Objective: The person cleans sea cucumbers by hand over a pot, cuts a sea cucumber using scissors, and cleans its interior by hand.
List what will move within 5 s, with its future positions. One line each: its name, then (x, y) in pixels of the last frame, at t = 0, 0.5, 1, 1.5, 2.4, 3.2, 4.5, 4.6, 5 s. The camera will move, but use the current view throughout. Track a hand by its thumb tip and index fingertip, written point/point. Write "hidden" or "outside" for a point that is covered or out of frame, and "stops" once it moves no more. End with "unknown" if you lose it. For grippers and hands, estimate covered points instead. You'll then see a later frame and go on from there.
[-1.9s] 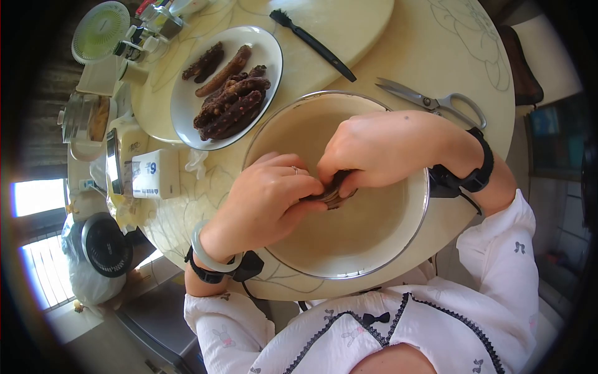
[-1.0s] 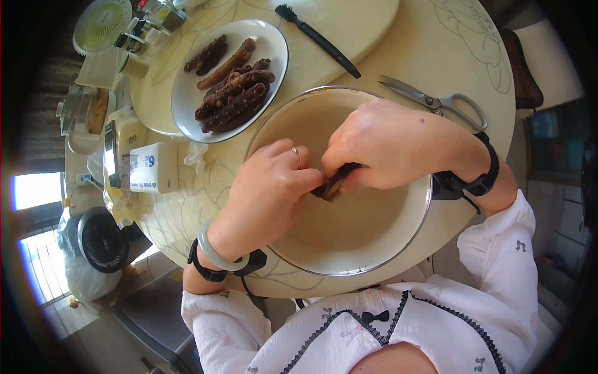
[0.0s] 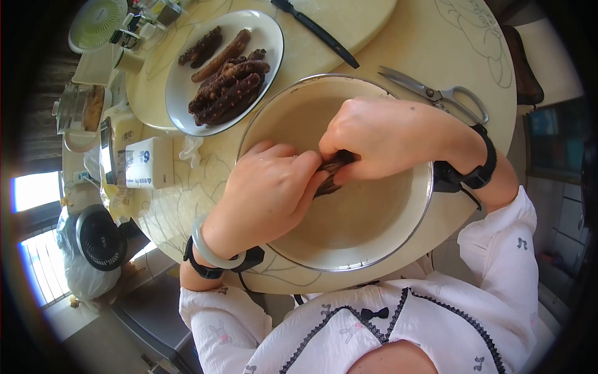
left hand: (321, 175)/(308, 176) (307, 185)/(305, 177) (319, 177)/(313, 172) (306, 180)/(313, 170) (298, 180)/(307, 173) (312, 175)/(316, 161) (313, 181)/(319, 146) (312, 181)/(319, 146) (303, 175)/(313, 151)
right hand: (341, 179)/(345, 162) (342, 177)/(344, 162) (341, 181)/(344, 169) (339, 180)/(343, 166) (341, 174)/(343, 163) (351, 171)/(345, 157) (337, 167)/(337, 159) (338, 166)/(339, 158) (347, 166)/(348, 158)

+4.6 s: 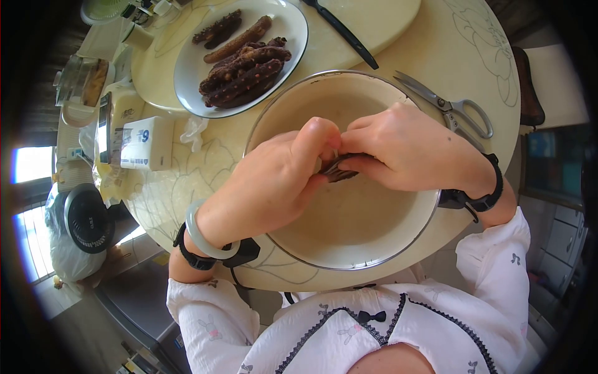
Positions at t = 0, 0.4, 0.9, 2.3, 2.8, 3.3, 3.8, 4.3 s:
left hand: (321, 176)/(335, 140) (312, 170)/(325, 146) (331, 178)/(322, 171) (315, 174)/(318, 165) (318, 179)/(327, 168) (308, 175)/(318, 181) (304, 182)/(313, 185) (306, 180)/(318, 176)
right hand: (350, 163)/(351, 156) (357, 165)/(358, 156) (352, 164)/(352, 155) (352, 161)/(360, 150) (355, 160)/(364, 150) (359, 162)/(359, 160) (356, 168)/(358, 166) (351, 170)/(356, 167)

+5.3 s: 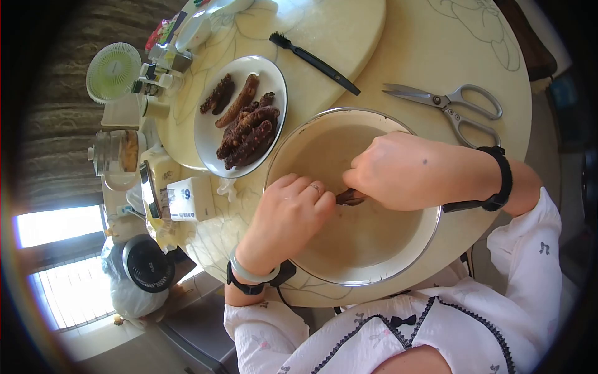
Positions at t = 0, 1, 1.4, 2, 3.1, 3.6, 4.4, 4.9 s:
left hand: (317, 210)/(321, 203) (312, 211)/(329, 194) (318, 208)/(337, 186) (323, 205)/(329, 194) (326, 210)/(327, 199) (334, 212)/(330, 196) (325, 213)/(328, 199) (337, 213)/(332, 197)
right hand: (376, 186)/(378, 182) (361, 192)/(361, 184) (359, 188)/(364, 181) (361, 194)/(364, 185) (360, 193)/(358, 184) (366, 191)/(369, 181) (373, 189)/(370, 186) (371, 193)/(360, 189)

